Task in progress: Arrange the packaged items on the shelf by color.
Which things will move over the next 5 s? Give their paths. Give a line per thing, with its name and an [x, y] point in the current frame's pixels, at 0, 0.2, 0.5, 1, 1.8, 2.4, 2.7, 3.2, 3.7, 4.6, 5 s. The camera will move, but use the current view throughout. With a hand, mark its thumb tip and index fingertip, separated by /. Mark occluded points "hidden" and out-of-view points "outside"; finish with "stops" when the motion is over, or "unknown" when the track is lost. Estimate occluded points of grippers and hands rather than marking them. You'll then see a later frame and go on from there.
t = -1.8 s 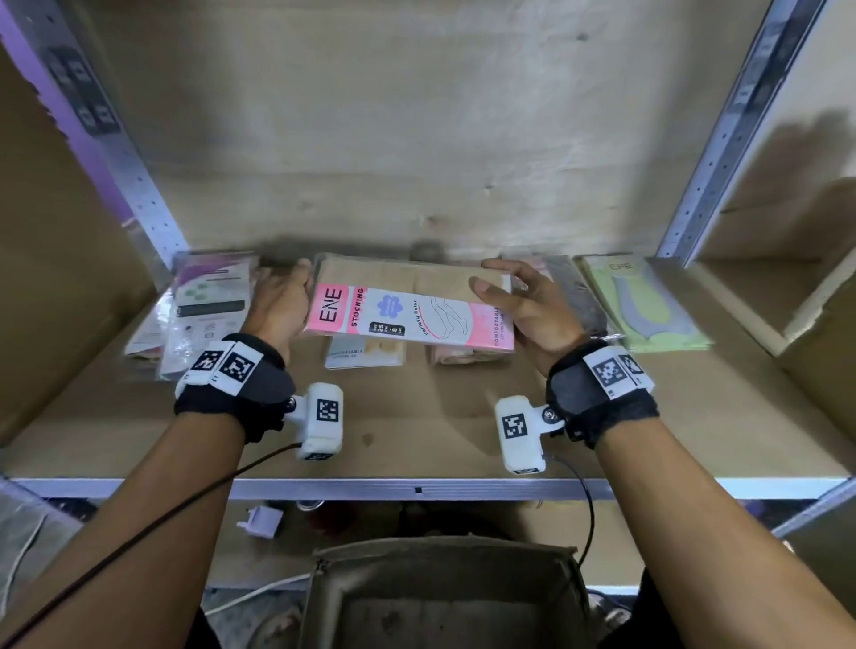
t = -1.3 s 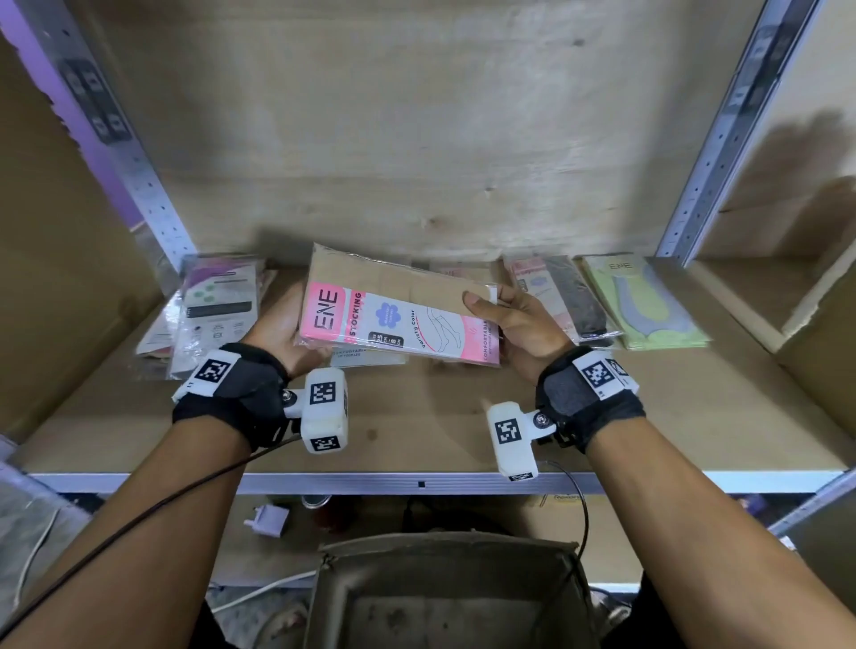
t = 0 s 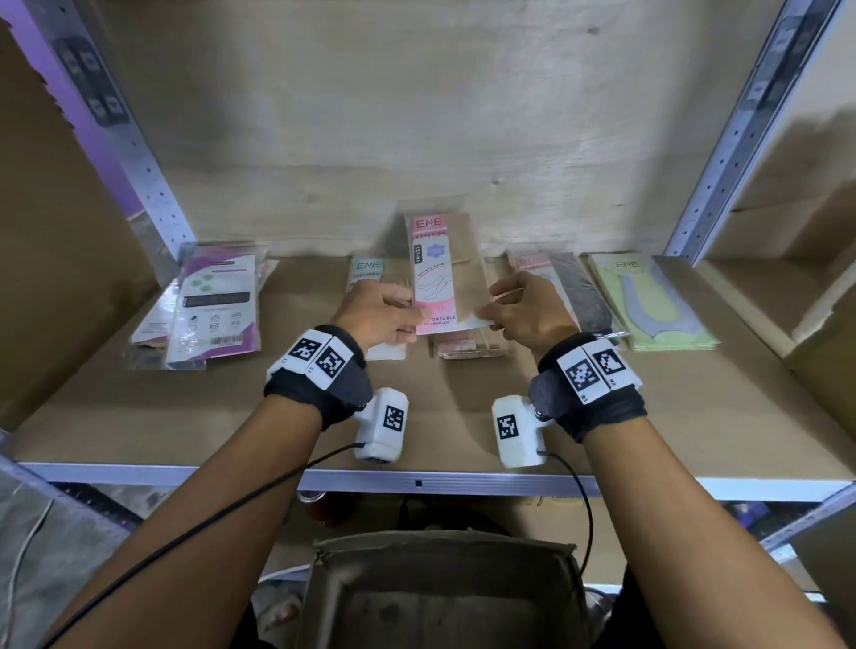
pink-label beige stocking pack: [445, 272] [460, 282] [465, 302] [468, 304] [467, 292] stops
purple-label beige stocking pack: [217, 302] [217, 302] [217, 302] [217, 302] [217, 302] [206, 303] [221, 304] [274, 260] [373, 295] [454, 350] [467, 347]
left hand: [428, 317]/[424, 301] [439, 328]/[427, 310] [455, 338]/[435, 325] [456, 340]/[434, 326] [285, 282]/[276, 293] [202, 314]/[190, 316] [223, 311]/[214, 324] [251, 217]/[259, 256] [350, 272]/[356, 269] [373, 247]/[367, 287] [385, 254]/[375, 299]
right hand: [476, 309]/[491, 295] [495, 315]/[504, 300] [496, 329]/[507, 310] [496, 333]/[507, 313] [433, 307]/[429, 306] [242, 337]/[252, 335] [256, 334]/[256, 330] [340, 305]/[324, 286] [440, 291]/[446, 274] [501, 342]/[495, 341] [521, 336]/[511, 333]

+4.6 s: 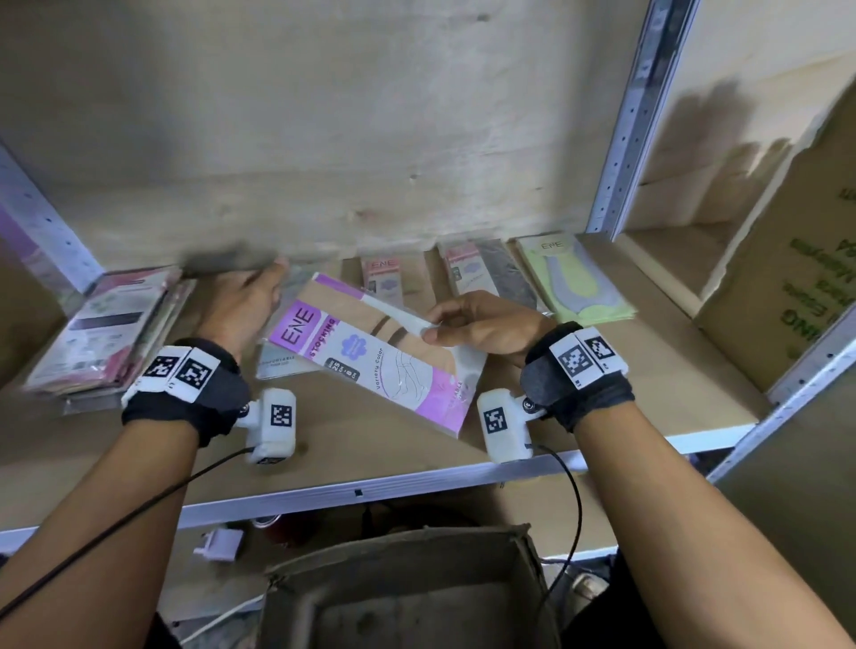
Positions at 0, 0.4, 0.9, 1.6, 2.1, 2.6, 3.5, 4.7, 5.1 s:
purple-label beige stocking pack: [381, 352] [395, 347] [393, 351] [396, 358] [337, 297] [284, 302] [277, 314] [272, 326] [272, 326]
pink-label beige stocking pack: [104, 327] [104, 327] [104, 327] [104, 327] [104, 327] [104, 327] [104, 327] [110, 328] [146, 321]
left hand: [286, 255]/[286, 297] [298, 261]/[293, 309] [295, 267]/[299, 310] [291, 276]/[300, 314] [293, 292]/[311, 326] [275, 341]/[269, 331] [277, 349]/[264, 344] [49, 356]/[60, 365] [96, 315]/[109, 340]
right hand: [428, 337]/[424, 337] [446, 329]/[439, 327] [443, 329]/[436, 326] [450, 333]/[441, 329] [360, 308]/[379, 300] [314, 319]/[341, 312] [302, 342]/[339, 301] [121, 353]/[128, 343] [152, 326]/[151, 321]

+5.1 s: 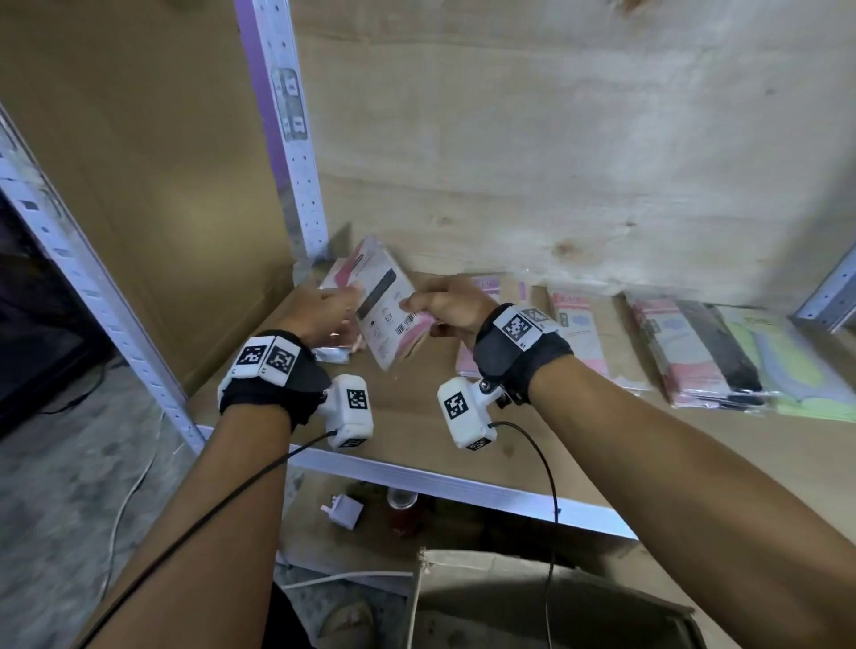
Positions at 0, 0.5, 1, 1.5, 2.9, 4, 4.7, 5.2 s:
pink-label beige stocking pack: [384, 301] [449, 265] [560, 343] [595, 346] [580, 339] [592, 327] [603, 299] [593, 297]
left hand: [362, 287]/[359, 310] [466, 277]/[468, 279] [519, 286]/[519, 286] [502, 292]/[511, 301] [505, 316]/[520, 316] [468, 274]/[510, 302] [602, 346]/[588, 337] [586, 343]/[582, 329]
right hand: [405, 308]/[403, 303] [511, 324]/[511, 300] [623, 359]/[613, 350] [687, 353]/[669, 342] [682, 363]/[668, 362] [691, 363]/[685, 359] [635, 345]/[633, 341] [632, 335]/[637, 345]

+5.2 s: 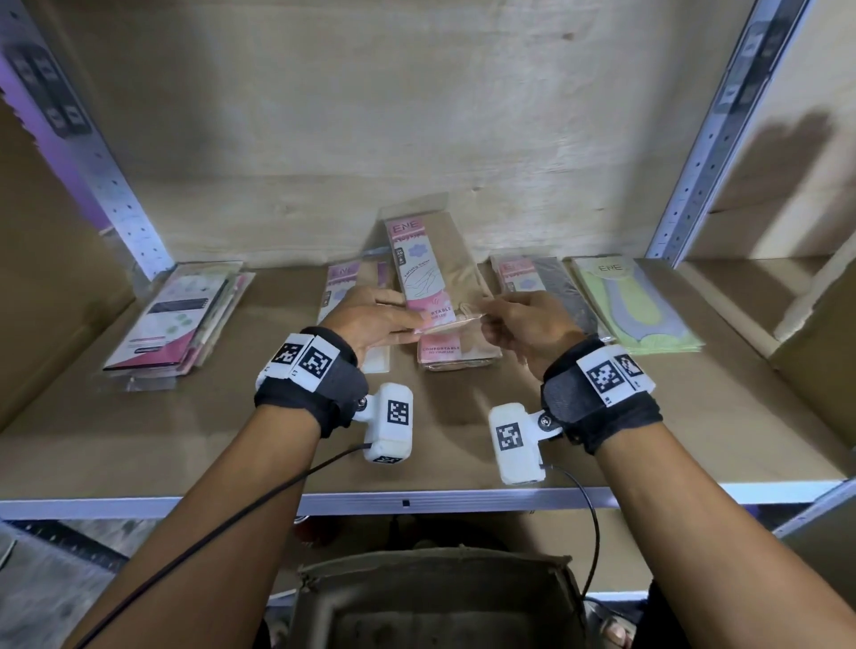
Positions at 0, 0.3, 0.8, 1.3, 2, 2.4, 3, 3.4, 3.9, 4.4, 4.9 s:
purple-label beige stocking pack: [354, 288] [354, 288] [354, 288] [354, 288] [327, 313] [323, 299] stops
pink-label beige stocking pack: [436, 270] [451, 297] [456, 306] [445, 299] stops
pink-label black stocking pack: [174, 314] [174, 314] [174, 314] [174, 314] [174, 314] [174, 314] [174, 314] [178, 316] [218, 316] [217, 286] [416, 304]
left hand: [430, 320]/[427, 306] [434, 339]/[418, 322] [439, 343]/[421, 331] [379, 286]/[372, 298] [339, 310]/[330, 322] [323, 302]/[307, 312] [145, 319]/[144, 330] [144, 346]/[140, 340] [158, 315]/[159, 313] [222, 261]/[240, 277] [350, 255]/[371, 273]
right hand: [473, 304]/[480, 314] [485, 333]/[491, 327] [490, 343]/[495, 338] [473, 305]/[472, 295] [371, 323]/[387, 327] [369, 311]/[386, 291] [227, 325]/[214, 319] [201, 345]/[187, 344] [216, 318]/[223, 321] [254, 325]/[250, 303] [474, 308]/[460, 294]

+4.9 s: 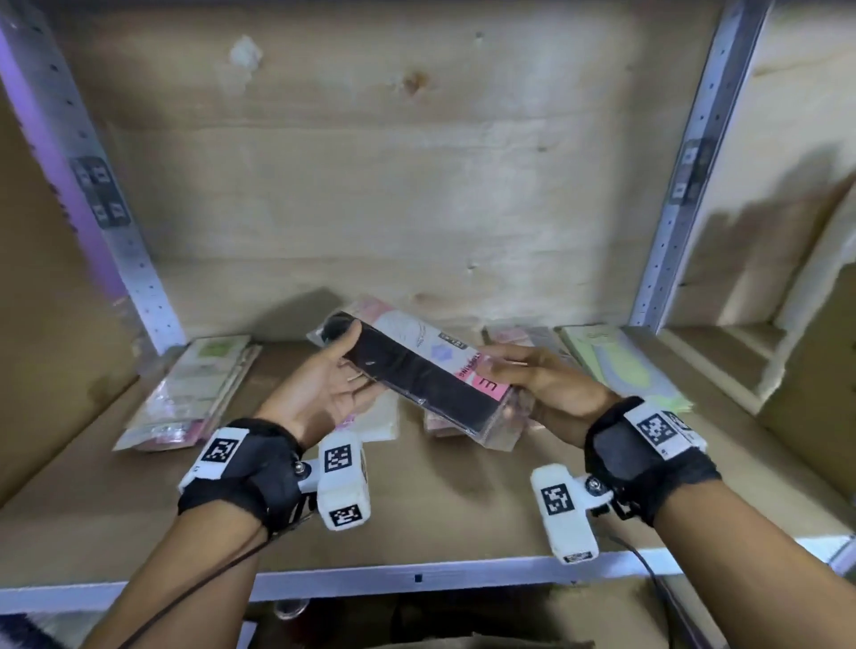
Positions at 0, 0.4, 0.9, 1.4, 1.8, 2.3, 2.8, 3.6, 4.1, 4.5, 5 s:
pink-label black stocking pack: [421, 371] [473, 384] [501, 345] [495, 402] [448, 391] [462, 379] [460, 375] [495, 337] [525, 332] [539, 348] [540, 359]
left hand: [363, 326]/[380, 342] [407, 353]/[411, 360] [461, 381]/[462, 374] [447, 330]/[440, 342] [398, 330]/[399, 335] [373, 335]/[383, 336] [365, 310]/[366, 344] [389, 308]/[438, 335] [520, 368]/[508, 355] [539, 386]/[523, 372] [540, 396]/[520, 380]
right hand: [479, 372]/[464, 360] [552, 368]/[541, 354] [537, 354]/[533, 337] [513, 372]/[502, 375] [494, 401]/[473, 386] [526, 378]/[518, 358] [539, 364]/[530, 362] [564, 361]/[571, 361] [567, 357]/[582, 354] [588, 375]/[595, 372] [583, 383]/[593, 382]

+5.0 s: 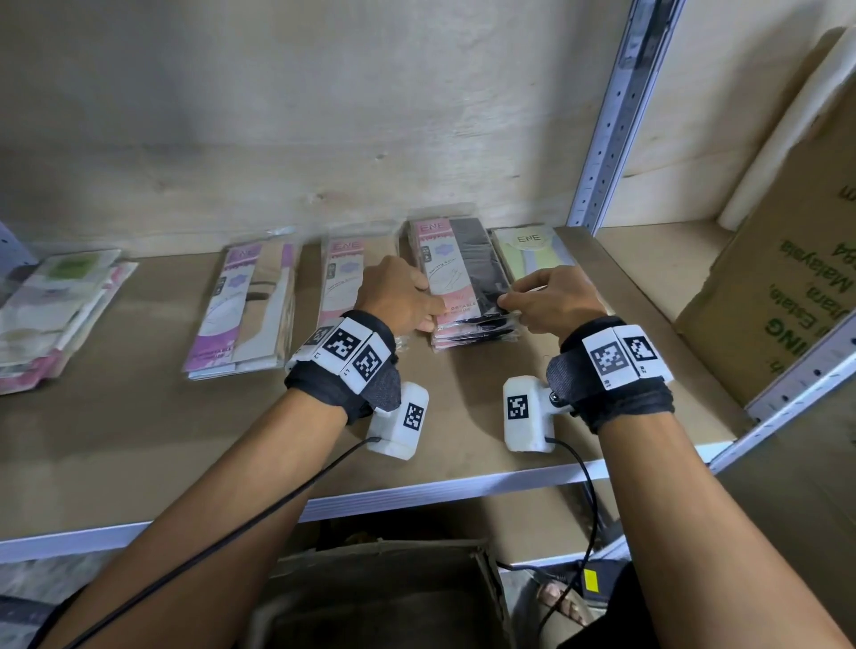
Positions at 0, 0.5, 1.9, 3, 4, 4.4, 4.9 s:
green pack of beige foot socks: [48, 308] [48, 308] [51, 310] [165, 268] [410, 272] [531, 204] [544, 269]
left hand: [450, 312]/[432, 294] [431, 275]/[406, 257] outside [121, 272]/[132, 260] [310, 194]/[330, 215] [542, 231]/[536, 216] [554, 271]/[532, 252]
right hand: [497, 296]/[509, 294] [495, 273]/[523, 260] [45, 342]/[69, 344] [178, 295]/[199, 262] [485, 277]/[475, 259] [579, 234]/[594, 228] [582, 289]/[599, 280]

